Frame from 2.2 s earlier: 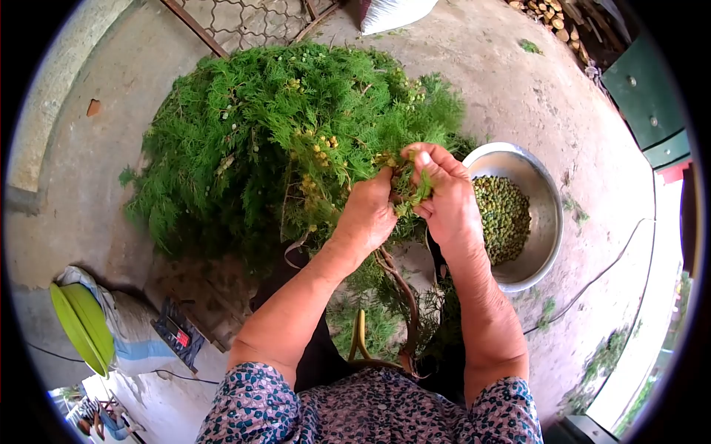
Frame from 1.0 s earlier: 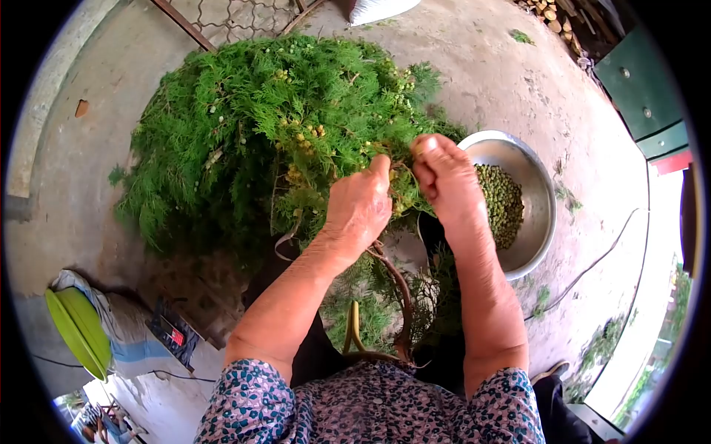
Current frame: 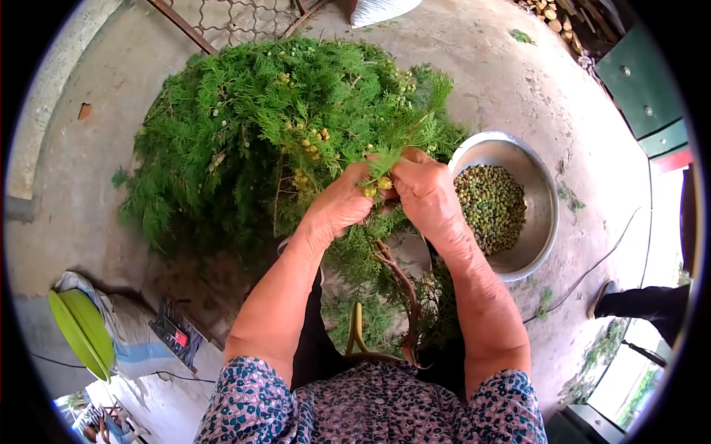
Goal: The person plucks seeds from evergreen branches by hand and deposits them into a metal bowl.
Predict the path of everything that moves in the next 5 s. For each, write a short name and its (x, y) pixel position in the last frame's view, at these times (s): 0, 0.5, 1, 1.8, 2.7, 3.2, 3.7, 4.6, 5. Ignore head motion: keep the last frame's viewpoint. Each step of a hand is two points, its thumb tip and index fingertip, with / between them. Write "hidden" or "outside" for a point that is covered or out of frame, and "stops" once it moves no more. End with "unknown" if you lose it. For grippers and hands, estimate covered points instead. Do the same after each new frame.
left hand: (395, 190)/(395, 176) (380, 178)/(385, 176) (386, 168)/(391, 172) (375, 162)/(378, 169) (382, 186)/(384, 176) (383, 160)/(383, 162) (320, 124)/(371, 132) (391, 165)/(390, 143) (397, 177)/(392, 169)
right hand: (394, 182)/(383, 172) (403, 166)/(398, 161) (385, 175)/(395, 175) (386, 181)/(389, 174) (413, 198)/(412, 187) (439, 199)/(433, 186) (549, 171)/(552, 165) (410, 165)/(396, 135) (411, 175)/(399, 158)

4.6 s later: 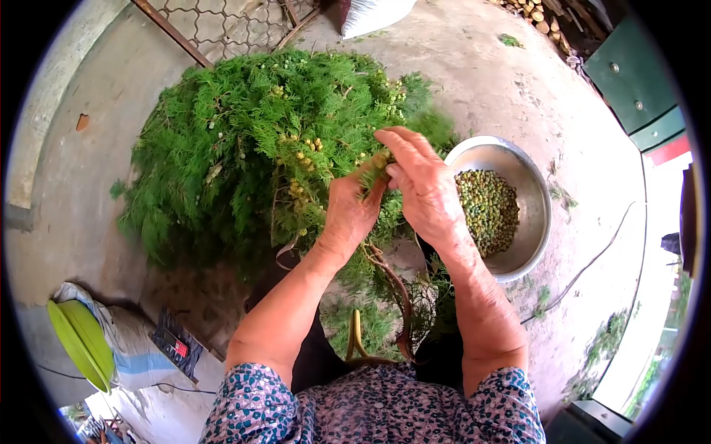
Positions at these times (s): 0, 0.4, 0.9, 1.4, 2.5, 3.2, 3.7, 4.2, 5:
evergreen branch with yellow cones: (353, 169) (349, 171) (352, 168) (354, 177) (355, 187) (358, 182) (365, 185) (382, 186) (350, 183)
left hand: (382, 171)/(380, 151) (388, 183)/(383, 176) (368, 170)/(368, 166) (356, 152)/(359, 147) (362, 195)/(359, 170) (359, 181)/(360, 175) (349, 164)/(349, 158) (361, 157)/(363, 143) (350, 184)/(380, 181)
right hand: (400, 170)/(385, 142) (402, 180)/(389, 164) (527, 168)/(530, 150) (358, 244)/(367, 209) (394, 182)/(377, 190) (360, 208)/(355, 197) (358, 200)/(359, 193) (390, 182)/(382, 183) (408, 177)/(376, 166)

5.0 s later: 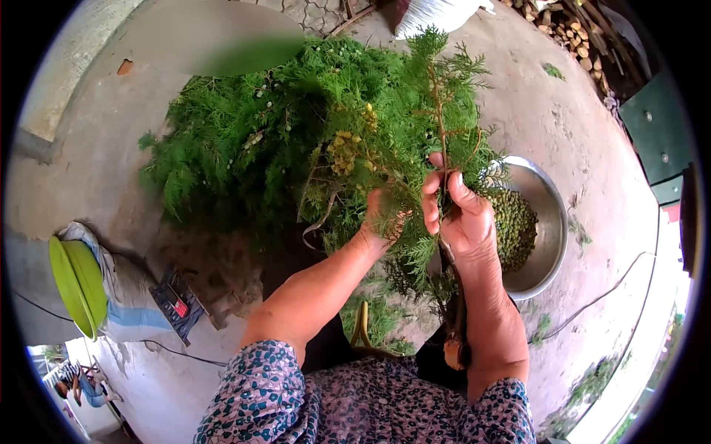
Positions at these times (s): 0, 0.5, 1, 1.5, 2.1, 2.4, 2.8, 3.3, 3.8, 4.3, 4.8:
evergreen branch with yellow cones: (405, 166) (411, 139) (393, 146) (403, 150) (413, 163) (410, 163) (403, 162) (407, 164) (410, 160) (401, 154) (394, 162)
left hand: (405, 168)/(432, 171) (403, 159)/(396, 136) (381, 160)/(375, 133) (404, 167)/(391, 127) (377, 161)/(383, 138) (396, 177)/(393, 167) (402, 190)/(391, 176) (396, 184)/(396, 168) (386, 160)/(392, 152) (370, 143)/(366, 135) (381, 142)/(380, 136)
right hand: (462, 170)/(432, 157) (493, 154)/(473, 144) (465, 182)/(483, 158) (403, 183)/(426, 175) (414, 178)/(416, 170) (411, 174)/(414, 167) (410, 172)/(412, 165) (411, 170)/(414, 167) (411, 170)/(415, 167) (405, 170)/(409, 164) (398, 173)/(402, 173)

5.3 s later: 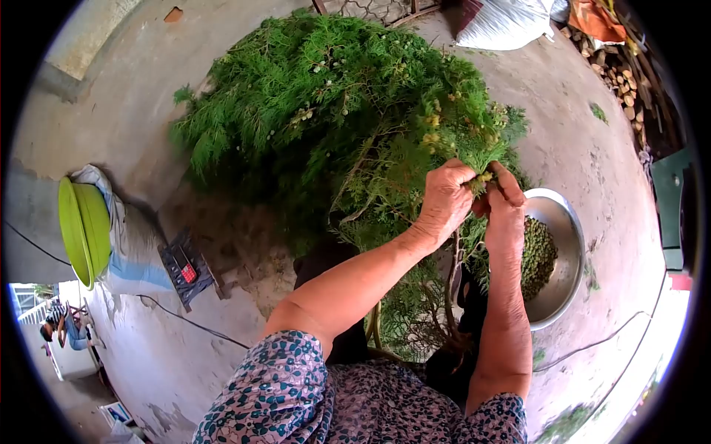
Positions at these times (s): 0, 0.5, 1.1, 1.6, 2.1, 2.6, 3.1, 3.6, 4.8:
evergreen branch with yellow cones: (444, 183) (452, 177) (459, 175) (460, 175) (459, 176) (461, 174) (461, 179) (455, 177) (454, 179)
left hand: (483, 186)/(485, 180) (467, 168)/(463, 164) (469, 174)/(467, 175) (471, 176)/(470, 173) (418, 125)/(423, 131) (459, 167)/(445, 176) (468, 213)/(456, 214) (429, 209)/(424, 205) (420, 116)/(426, 125)
right hand: (487, 187)/(490, 167) (474, 179)/(468, 175) (465, 180)/(462, 185) (458, 183)/(456, 184) (478, 175)/(469, 174) (455, 184)/(451, 181) (453, 180)/(456, 163) (462, 174)/(461, 175) (463, 186)/(465, 193)

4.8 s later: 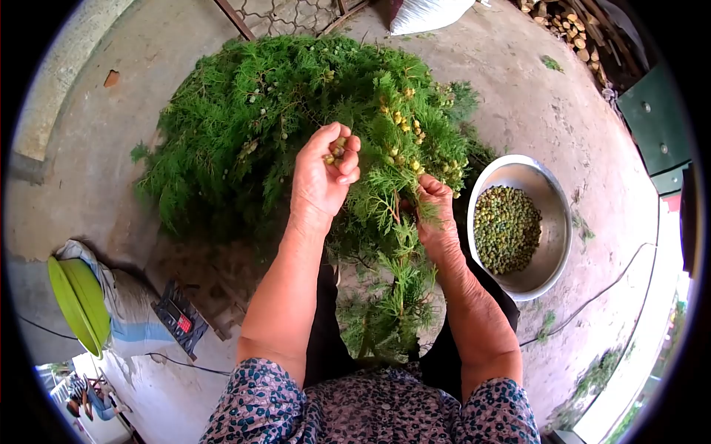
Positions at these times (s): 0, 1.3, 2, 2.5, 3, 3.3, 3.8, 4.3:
evergreen branch with yellow cones: (398, 178) (390, 180) (400, 188) (414, 189) (412, 185) (416, 192) (418, 199) (416, 190)
handful of plucked seeds: (336, 151) hidden (346, 148) (551, 198) hidden hidden hidden hidden
left hand: (337, 127)/(347, 134) (368, 145)/(370, 144) (352, 130)/(355, 131) (553, 150)/(551, 176) (600, 200)/(588, 196) (552, 229)/(551, 224) (416, 207)/(412, 196) (413, 195)/(416, 191)
right hand: (410, 182)/(412, 189) (399, 190)/(405, 202) (404, 198)/(398, 195) (427, 205)/(418, 199) (422, 207)/(419, 199) (441, 206)/(436, 205) (422, 200)/(421, 192) (426, 200)/(430, 187)

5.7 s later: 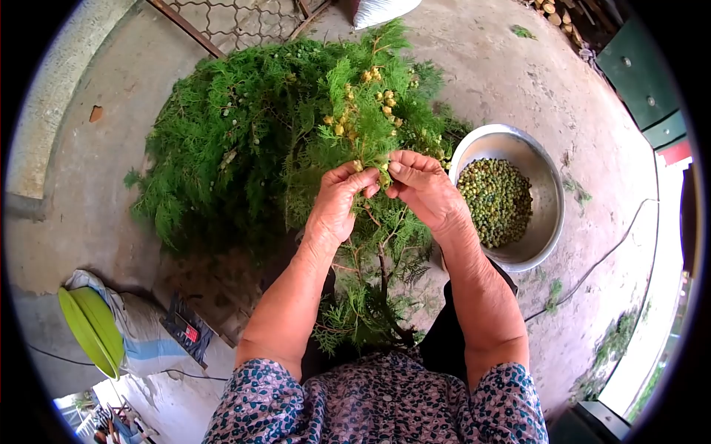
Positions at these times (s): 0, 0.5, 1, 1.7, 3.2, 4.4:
left hand: (374, 171)/(380, 168) (370, 167)/(372, 166) (372, 167)/(373, 167) (376, 181)/(375, 187) (408, 222)/(407, 220) (370, 182)/(373, 161)
right hand: (394, 161)/(387, 160) (398, 160)/(397, 153) (390, 164)/(385, 166) (379, 172)/(380, 168) (378, 184)/(371, 166) (390, 174)/(385, 163)

